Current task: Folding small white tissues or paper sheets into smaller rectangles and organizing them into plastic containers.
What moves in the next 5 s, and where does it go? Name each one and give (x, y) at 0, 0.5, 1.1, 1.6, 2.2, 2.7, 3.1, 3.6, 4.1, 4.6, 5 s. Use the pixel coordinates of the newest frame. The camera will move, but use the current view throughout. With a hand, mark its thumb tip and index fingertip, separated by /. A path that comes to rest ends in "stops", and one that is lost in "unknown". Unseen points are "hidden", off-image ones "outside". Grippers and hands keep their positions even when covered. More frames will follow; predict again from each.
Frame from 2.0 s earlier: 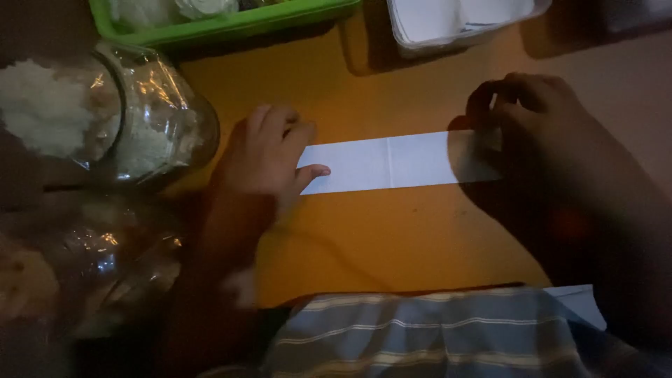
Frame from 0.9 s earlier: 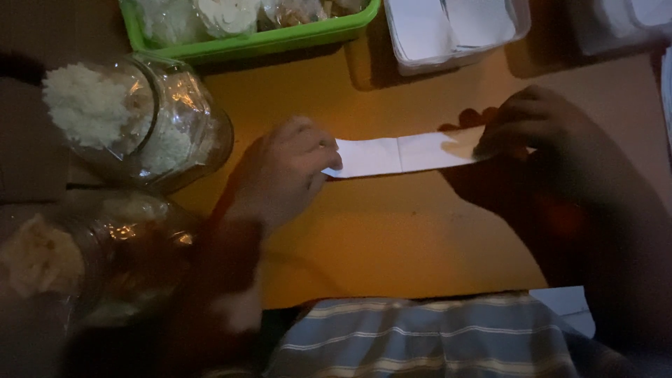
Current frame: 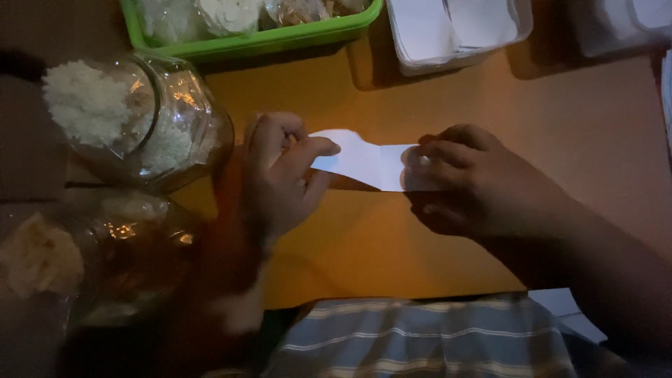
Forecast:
white tissue sheet: (378, 166) (394, 167) (415, 168) (419, 165) (412, 161) (415, 162) (414, 161) (415, 161) (410, 168) (413, 177) (416, 145)
left hand: (314, 156)/(329, 148) (370, 185)/(378, 156) (360, 184)/(362, 165) (368, 180)/(363, 160) (362, 227)/(369, 160) (362, 224)/(370, 155) (360, 210)/(363, 145) (366, 214)/(374, 148) (366, 183)/(369, 145) (380, 175)/(371, 166) (360, 133)/(347, 106)
right hand: (427, 216)/(406, 166) (416, 234)/(401, 187) (425, 223)/(402, 201) (469, 137)/(474, 105) (391, 230)/(369, 171) (389, 243)/(370, 188) (395, 258)/(369, 194) (393, 252)/(370, 194) (424, 199)/(412, 138) (429, 215)/(428, 151) (453, 161)/(460, 132)

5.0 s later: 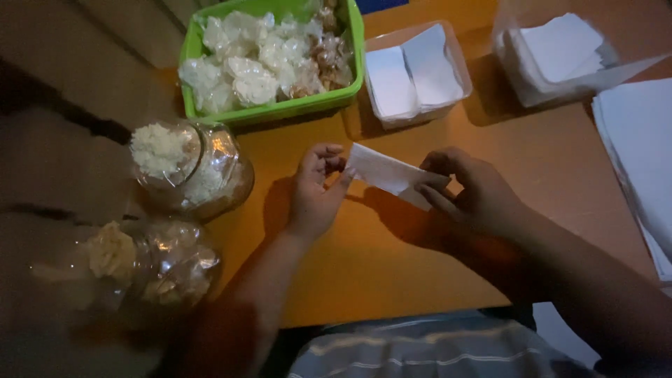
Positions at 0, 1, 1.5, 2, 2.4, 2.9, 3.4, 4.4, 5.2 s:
white tissue sheet: (394, 175) (440, 53) (440, 62) (436, 66) (438, 66) (440, 77) (438, 75) (434, 70) (434, 70)
left hand: (351, 169)/(340, 149) (411, 27)/(422, 13) (416, 36)/(423, 34) (429, 40)/(429, 34) (422, 36)/(430, 29) (435, 65)/(443, 46) (474, 59)/(480, 42) (642, 179)/(658, 152) (629, 143)/(651, 143)
right hand: (424, 186)/(425, 163) (449, 93)/(457, 80) (439, 104)/(447, 89) (436, 108)/(445, 84) (438, 106)/(452, 85) (431, 114)/(445, 97) (446, 111)/(460, 92) (671, 221)/outside outside

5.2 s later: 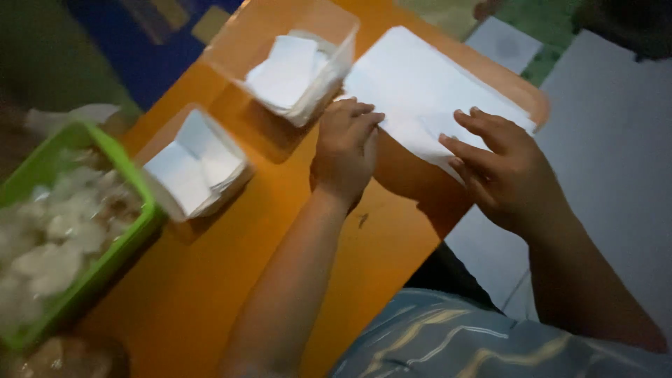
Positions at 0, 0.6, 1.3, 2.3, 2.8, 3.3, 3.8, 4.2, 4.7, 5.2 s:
white tissue sheet: (420, 118) (264, 288) (248, 291) (232, 296) (235, 289) (234, 278) (240, 282) stops
left hand: (369, 124)/(379, 117) (232, 339)/(237, 345) (263, 319)/(231, 273) (195, 310)/(172, 306) (183, 311)/(175, 316) (175, 320)/(163, 307) (213, 332)/(195, 328) (272, 328)/(230, 283) (278, 319)/(226, 281) (270, 312)/(227, 272)
right hand: (453, 163)/(442, 138) (347, 266)/(304, 266) (276, 305)/(230, 269) (250, 246)/(256, 242) (273, 230)/(250, 221) (282, 210)/(271, 200) (308, 239)/(294, 216) (272, 329)/(219, 282) (273, 331)/(219, 288) (263, 335)/(216, 278)

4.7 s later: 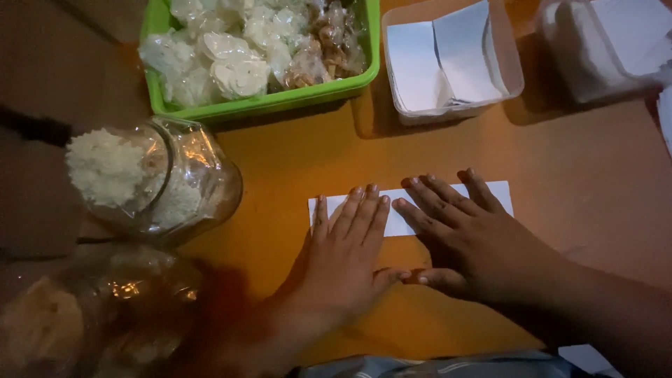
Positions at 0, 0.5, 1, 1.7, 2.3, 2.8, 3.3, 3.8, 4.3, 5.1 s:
white tissue sheet: (405, 211) (406, 215) (405, 215) (407, 213) (401, 222) (403, 236) (385, 246) (442, 249) (437, 243) (437, 238)
left hand: (408, 271)/(386, 199) (408, 260)/(397, 192) (409, 258)/(388, 191) (383, 241)/(328, 179) (347, 240)/(327, 219) (338, 227)/(340, 227) (348, 209)/(348, 197) (382, 244)/(379, 233) (391, 257)/(381, 239) (385, 281)/(384, 225)
right hand: (412, 282)/(395, 203) (404, 280)/(400, 192) (418, 266)/(430, 185) (455, 258)/(506, 179) (445, 250)/(440, 198) (460, 273)/(435, 203) (431, 270)/(408, 244) (429, 285)/(413, 213) (478, 230)/(467, 187) (406, 308)/(388, 239)

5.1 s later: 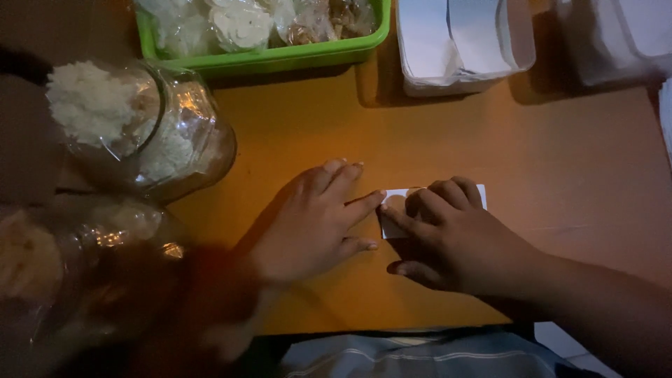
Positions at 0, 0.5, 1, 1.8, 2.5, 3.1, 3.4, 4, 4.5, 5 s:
white tissue sheet: (430, 208) (431, 208) (427, 211) (430, 219) (416, 169) outside (432, 13) (431, 24) (439, 33) (439, 33)
left hand: (376, 248)/(379, 193) (376, 241)/(377, 191) (380, 268)/(391, 197) (392, 237)/(374, 197) (385, 157)/(380, 147) outside outside outside outside (640, 162)/(666, 136)
right hand: (395, 276)/(382, 206) (401, 299)/(380, 246) (404, 279)/(393, 201) (475, 224)/(461, 209) (435, 186)/(436, 175) (460, 18)/(476, 12) (466, 51)/(459, 32) (441, 58)/(451, 54) (495, 44)/(495, 18) outside

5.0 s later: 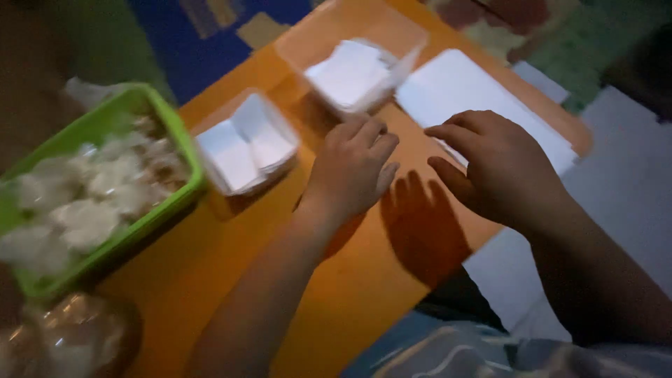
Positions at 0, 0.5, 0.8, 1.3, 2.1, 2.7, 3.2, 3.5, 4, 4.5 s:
white tissue sheet: (472, 105) (472, 105) (481, 118) (483, 131) (445, 156) (333, 245) (314, 292) (304, 298) stops
left hand: (395, 166)/(390, 147) (477, 148)/(477, 118) (483, 157)/(475, 124) (441, 148)/(469, 116) (371, 136)/(386, 132) (277, 293)/(285, 288) (287, 350)/(264, 346) (273, 341)/(254, 325) stops
right hand: (430, 161)/(426, 133) (502, 172)/(517, 141) (510, 164)/(511, 147) (528, 165)/(526, 144) (521, 166)/(517, 146) (420, 246)/(398, 186) (413, 228)/(374, 192) (366, 221)/(355, 217) (346, 222)/(346, 236) (361, 222)/(342, 225)

